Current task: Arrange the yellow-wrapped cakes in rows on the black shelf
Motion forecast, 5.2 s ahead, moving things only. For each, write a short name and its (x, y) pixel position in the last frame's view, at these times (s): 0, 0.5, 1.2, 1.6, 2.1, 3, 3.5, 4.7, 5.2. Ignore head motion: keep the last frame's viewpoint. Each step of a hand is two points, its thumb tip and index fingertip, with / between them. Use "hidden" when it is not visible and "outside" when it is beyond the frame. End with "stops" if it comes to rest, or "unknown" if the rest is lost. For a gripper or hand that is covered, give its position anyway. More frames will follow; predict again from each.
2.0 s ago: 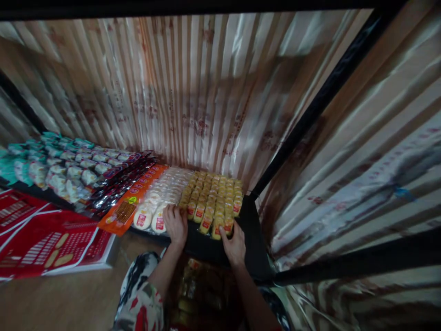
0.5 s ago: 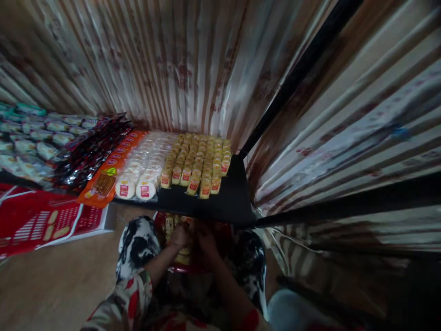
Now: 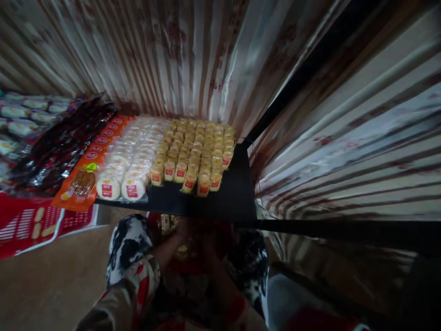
yellow-wrapped cake: hidden hidden (198, 234) (210, 226) (210, 230) (169, 178) stops

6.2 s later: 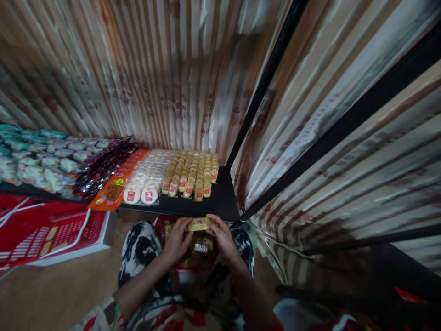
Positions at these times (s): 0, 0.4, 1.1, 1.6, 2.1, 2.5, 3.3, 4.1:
yellow-wrapped cake: (198, 224) (198, 222) (210, 213) (185, 192) (181, 188) stops
left hand: (189, 232)/(193, 221) (193, 222)/(194, 214) (207, 219)/(204, 215) (179, 211)/(179, 202) (181, 202)/(181, 190) (181, 203)/(183, 191) (182, 201)/(186, 189) (181, 209)/(186, 199)
right hand: (208, 222)/(207, 218) (206, 219)/(207, 225) (213, 214)/(216, 208) (187, 193)/(189, 188) (183, 187)/(182, 179) (189, 195)/(185, 188) (191, 201)/(187, 192) (191, 214)/(186, 209)

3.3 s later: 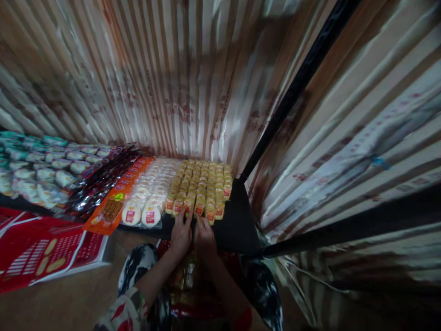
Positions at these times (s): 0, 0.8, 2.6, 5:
yellow-wrapped cake: hidden hidden (206, 270) (228, 200)
left hand: (187, 225)/(193, 210) (187, 237)/(193, 224) (204, 265)/(204, 258) (240, 215)/(241, 206)
right hand: (198, 226)/(194, 213) (198, 246)/(192, 237) (209, 265)/(208, 264) (231, 206)/(233, 202)

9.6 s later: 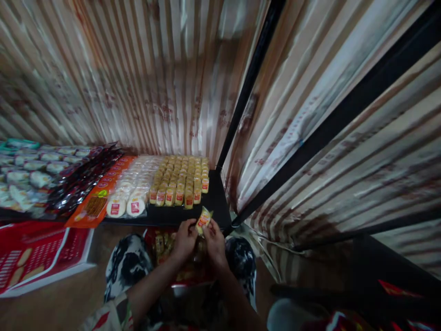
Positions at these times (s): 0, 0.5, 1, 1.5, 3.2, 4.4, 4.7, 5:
yellow-wrapped cake: (203, 220) (209, 193) (206, 191) stops
left hand: (195, 229)/(197, 222) (208, 205)/(208, 199) (208, 202)/(206, 196) (206, 202)/(207, 196) (189, 252)/(191, 244) (189, 236)/(190, 236) (187, 236)/(190, 232) (194, 225)/(198, 212)
right hand: (204, 225)/(206, 217) (210, 196)/(212, 190) (208, 193)/(209, 187) (208, 194)/(208, 194) (190, 249)/(188, 248) (196, 230)/(195, 236) (200, 236)/(198, 217) (198, 229)/(196, 220)

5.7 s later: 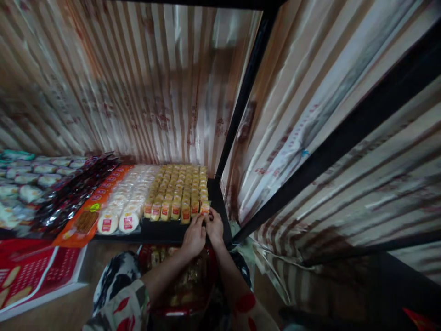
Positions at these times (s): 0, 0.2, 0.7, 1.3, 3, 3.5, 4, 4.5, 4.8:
yellow-wrapped cake: hidden hidden hidden hidden hidden (182, 255) (197, 203) (213, 166) (214, 169)
left hand: (203, 229)/(206, 216) (202, 229)/(205, 215) (200, 231)/(205, 214) (179, 262)/(187, 262) (177, 260)/(180, 251) (180, 255)/(182, 248) (194, 198)/(195, 190) (211, 165)/(211, 160) (213, 168)/(213, 164)
right hand: (207, 214)/(207, 208) (206, 214)/(207, 206) (205, 214)/(205, 205) (197, 239)/(196, 231) (184, 256)/(182, 254) (188, 263)/(180, 257) (209, 207)/(206, 202) (220, 180)/(217, 177) (218, 180)/(214, 180)

